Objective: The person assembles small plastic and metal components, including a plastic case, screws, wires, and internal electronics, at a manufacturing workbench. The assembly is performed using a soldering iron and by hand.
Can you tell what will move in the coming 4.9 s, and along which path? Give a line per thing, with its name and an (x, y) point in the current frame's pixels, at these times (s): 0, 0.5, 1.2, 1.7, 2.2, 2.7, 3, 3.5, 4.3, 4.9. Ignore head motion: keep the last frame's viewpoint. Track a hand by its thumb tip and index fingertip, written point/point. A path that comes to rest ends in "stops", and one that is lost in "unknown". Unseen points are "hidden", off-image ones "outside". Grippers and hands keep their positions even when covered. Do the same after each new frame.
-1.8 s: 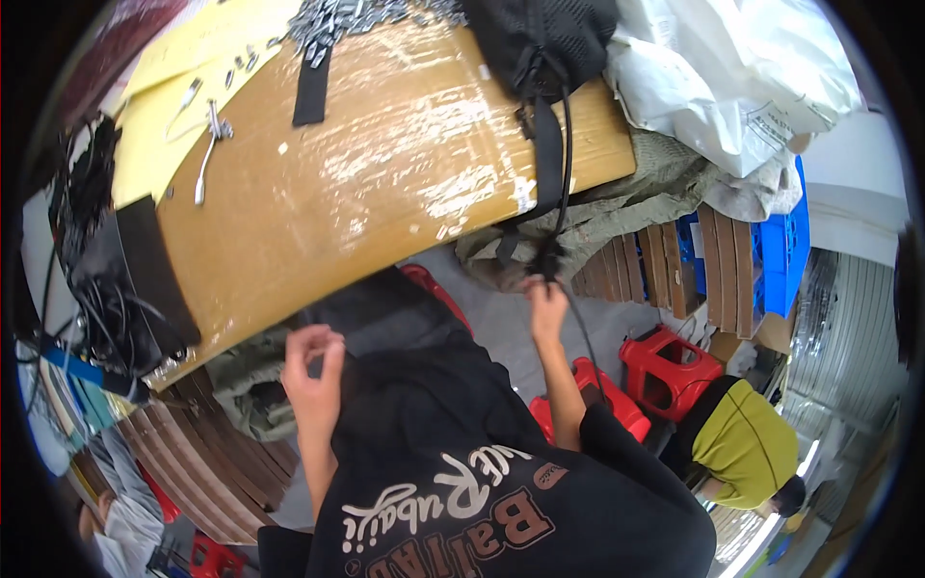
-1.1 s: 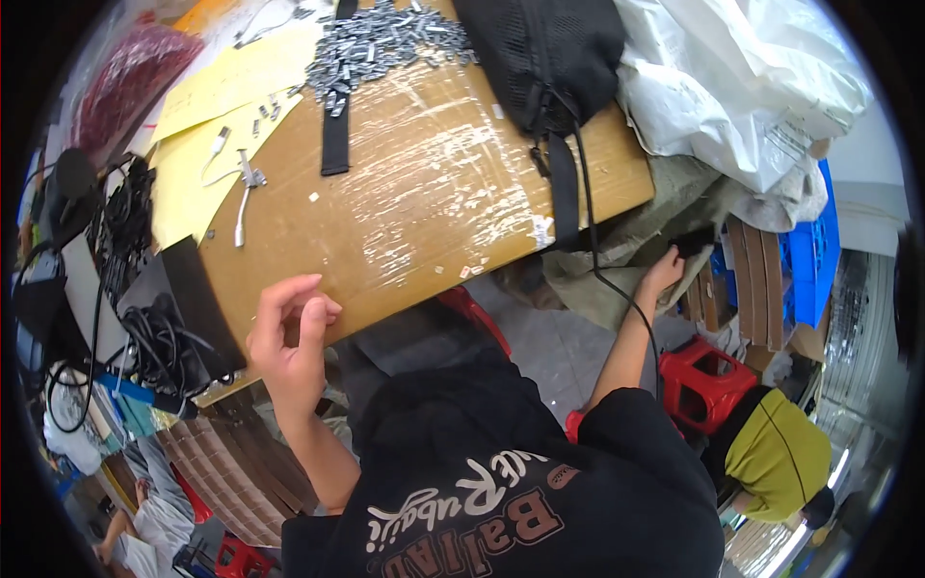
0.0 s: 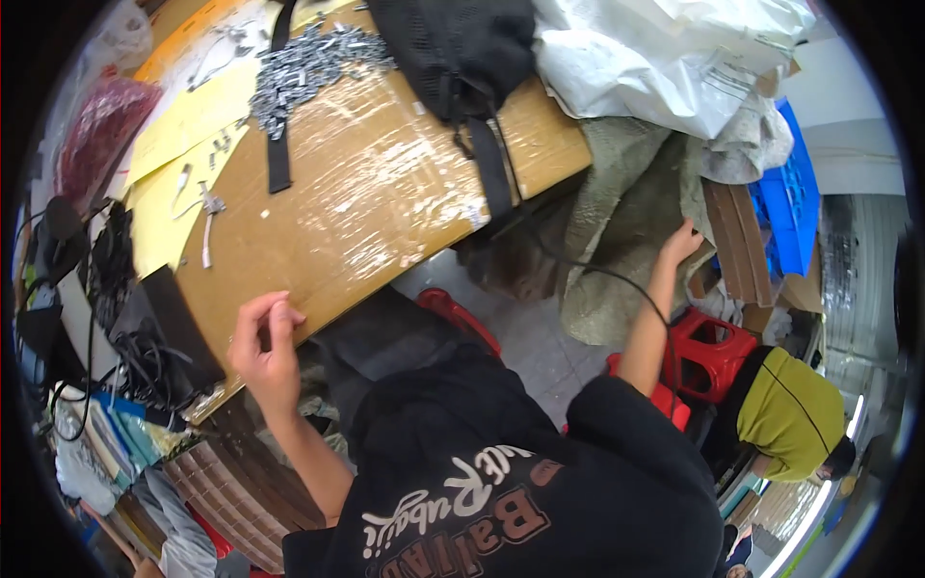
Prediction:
black plastic toy car chassis: hidden hidden hidden (103, 386) (202, 295) (287, 177) (286, 182) (291, 180) (257, 194) (282, 214)
small silver metal part: hidden hidden hidden (352, 96) (339, 97) (322, 99) (290, 162) (286, 178) (305, 168) (322, 159)
left hand: (282, 304)/(283, 295) (309, 508)/(286, 481) (125, 338)/(114, 317) (92, 395)/(89, 388) (193, 351)/(178, 329) (277, 198)/(259, 199) (274, 215)/(270, 203) (281, 216)/(275, 198) (266, 222)/(258, 213) (273, 245)/(263, 214)
right hand: (681, 210)/(688, 212) (451, 309)/(438, 298) (333, 96)/(333, 89) (359, 96)/(352, 89) (354, 100)/(361, 91) (333, 100)/(328, 94) (296, 159)/(292, 157) (298, 171)/(289, 165) (275, 220)/(263, 203) (324, 165)/(322, 145)

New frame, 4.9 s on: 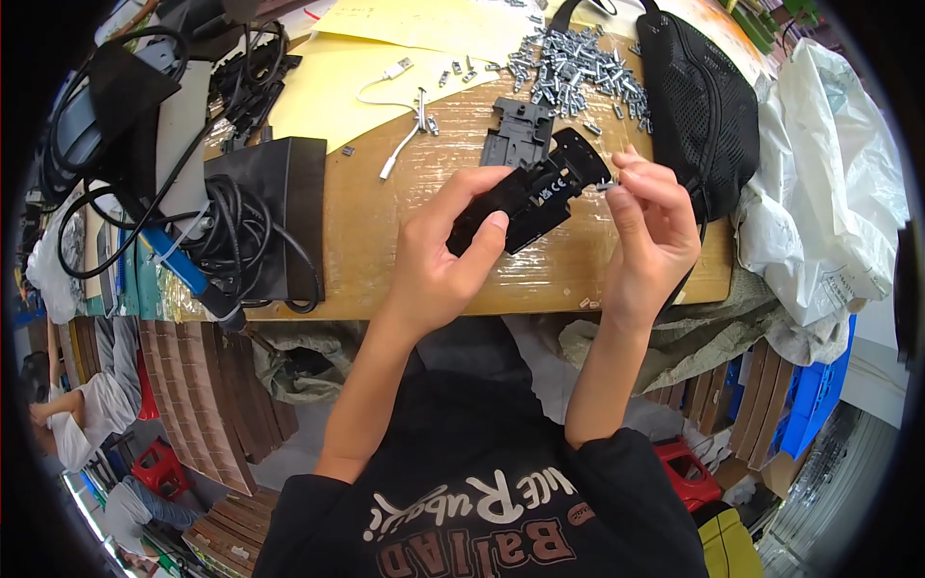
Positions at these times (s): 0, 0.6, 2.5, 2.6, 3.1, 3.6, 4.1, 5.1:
black plastic toy car chassis: (529, 197) (530, 226) (536, 228) (535, 228) (535, 227) (534, 223) (533, 224) (387, 432)
small silver metal part: (606, 185) (587, 190) (586, 192) (586, 192) (580, 198) (569, 193) (575, 188) (403, 372)
left hand: (499, 216)/(507, 180) (499, 243)/(525, 205) (494, 245)/(525, 208) (494, 246)/(525, 210) (490, 249)/(520, 213) (488, 246)/(516, 211) (490, 244)/(518, 207) (392, 415)/(410, 379)
right hand: (600, 189)/(619, 176) (594, 201)/(606, 192) (587, 194)/(602, 176) (587, 194)/(602, 177) (586, 197)/(597, 185) (575, 192)/(585, 176) (568, 194)/(570, 174) (411, 379)/(405, 359)

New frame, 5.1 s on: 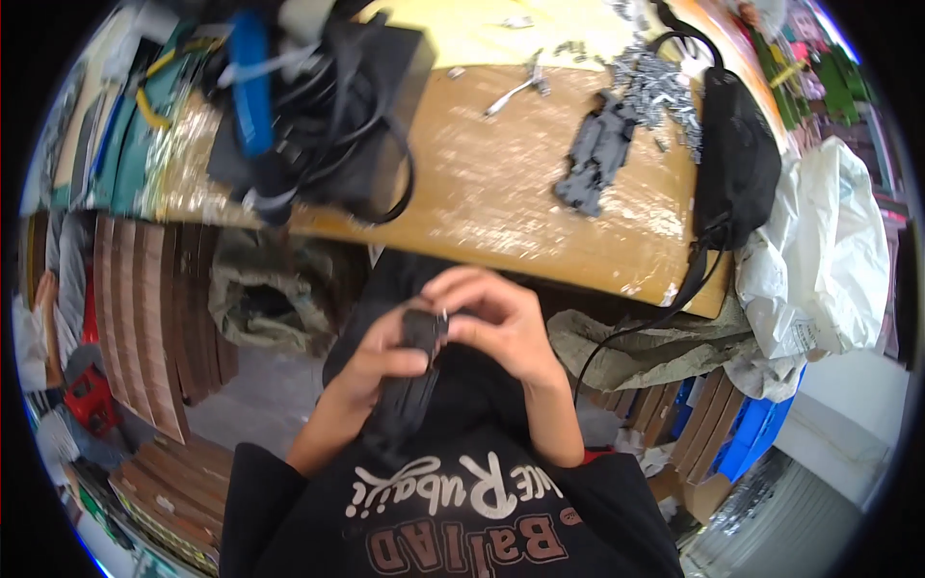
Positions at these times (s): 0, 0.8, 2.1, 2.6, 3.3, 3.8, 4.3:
black plastic toy car chassis: (408, 383) (350, 327) (346, 320) (348, 321) (446, 286) (681, 367) (666, 351)
small silver metal part: (442, 316) (320, 251) (318, 245) (323, 249) hidden hidden hidden
left hand: (420, 364)/(438, 328) (343, 292)/(320, 281) (339, 289)/(316, 272) (343, 294)/(320, 275) (405, 305)/(391, 288) (454, 297)/(458, 284) (519, 174)/(523, 160)
right hand: (450, 326)/(447, 302) (357, 351)/(368, 321) (358, 347)/(367, 313) (361, 350)/(368, 315) (443, 320)/(464, 291) (669, 364)/(683, 367) (651, 353)/(670, 361)

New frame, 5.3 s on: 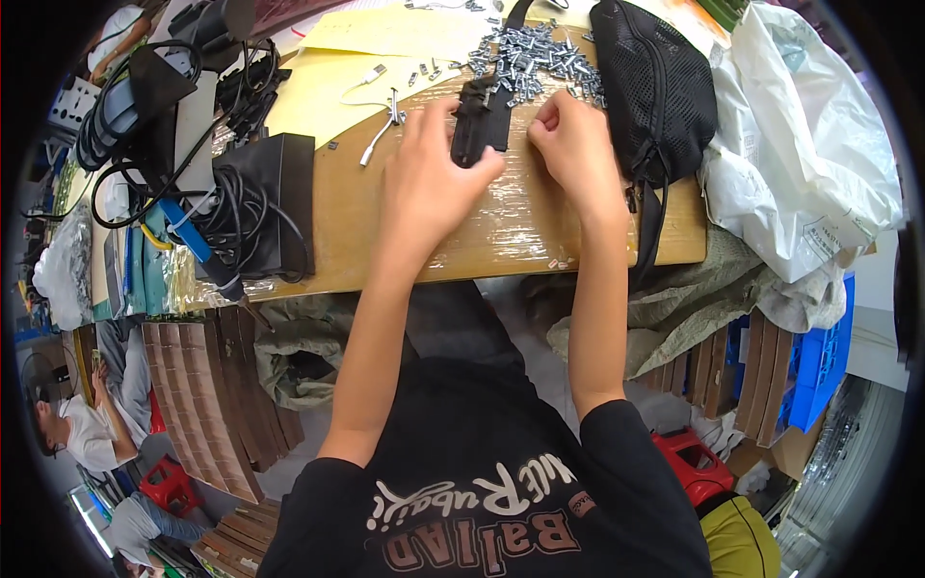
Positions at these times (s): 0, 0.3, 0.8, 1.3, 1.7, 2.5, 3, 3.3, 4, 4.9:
black plastic toy car chassis: (478, 121) (430, 137) (434, 190) (430, 185) (423, 187) (412, 185) (408, 189) (410, 191) (361, 386) (327, 368)
small silver metal part: hidden hidden (536, 168) (524, 166) (511, 167) (502, 176) (500, 178) (504, 181) hidden (294, 312)
left hand: (482, 155)/(448, 114) (450, 160)/(432, 135) (463, 201)/(458, 171) (456, 203)/(449, 166) (452, 204)/(431, 159) (437, 194)/(414, 167) (431, 199)/(406, 191) (434, 206)/(405, 187) (361, 373)/(387, 336) (313, 346)/(299, 329)
right hand: (537, 121)/(544, 117) (536, 153)/(531, 141) (546, 170)/(551, 159) (537, 165)/(540, 156) (519, 171)/(526, 165) (509, 183)/(518, 176) (509, 184)/(516, 181) (504, 192)/(503, 168) (393, 324)/(365, 317) (345, 395)/(340, 341)

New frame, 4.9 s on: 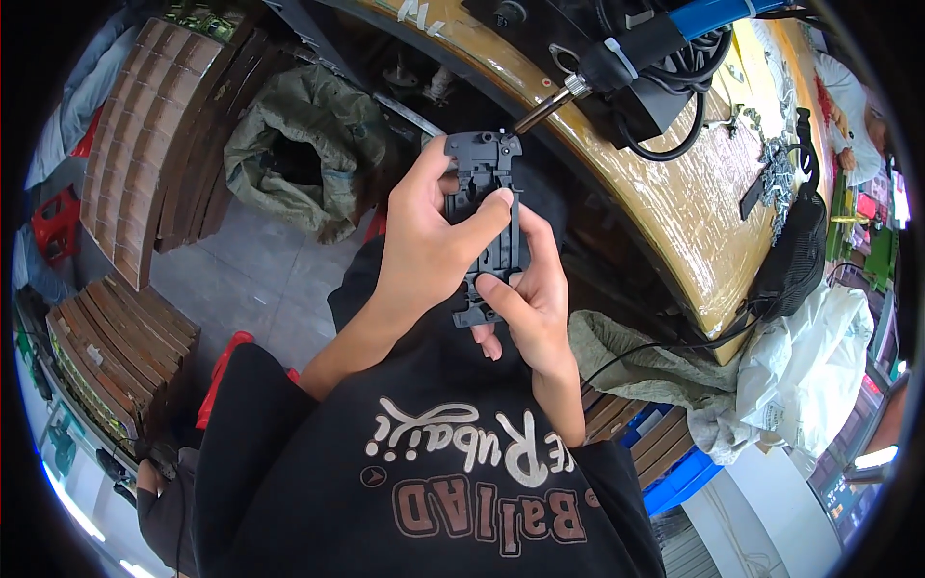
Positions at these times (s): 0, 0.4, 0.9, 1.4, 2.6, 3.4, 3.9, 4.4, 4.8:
black plastic toy car chassis: (484, 228) (483, 231) (479, 220) (476, 229) (677, 396) hidden hidden hidden hidden
right hand: (480, 276)/(503, 205) (481, 281)/(503, 207) (480, 268)/(499, 198) (478, 279)/(495, 206) (661, 388)/(669, 409) (773, 240)/(784, 233) (759, 197)/(762, 195) (759, 201)/(761, 199) (775, 213)/(781, 199)

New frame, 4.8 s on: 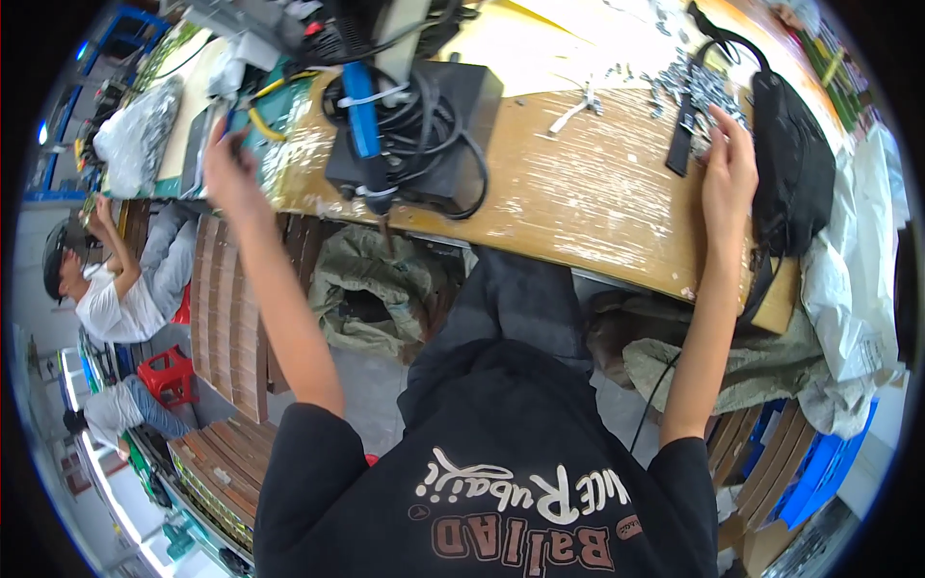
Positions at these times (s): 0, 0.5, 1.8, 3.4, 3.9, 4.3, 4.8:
black plastic toy car chassis: (238, 149) (602, 281) (586, 133) (575, 136) (560, 129) stops
small silver metal part: hidden (714, 116) (664, 168) (613, 233) (605, 233) (608, 203) (600, 193)
left hand: (217, 136)/(225, 120) (508, 273)/(648, 291) (624, 148)/(621, 143) (609, 143)/(608, 131) (598, 139)/(597, 127) (597, 138)/(597, 126) (592, 134)/(593, 123)
right hand: (719, 132)/(714, 111) (714, 127)/(710, 117) (669, 177)/(675, 169) (644, 182)/(653, 167) (617, 239)/(616, 228) (616, 215)/(626, 212) (613, 206)/(622, 198)

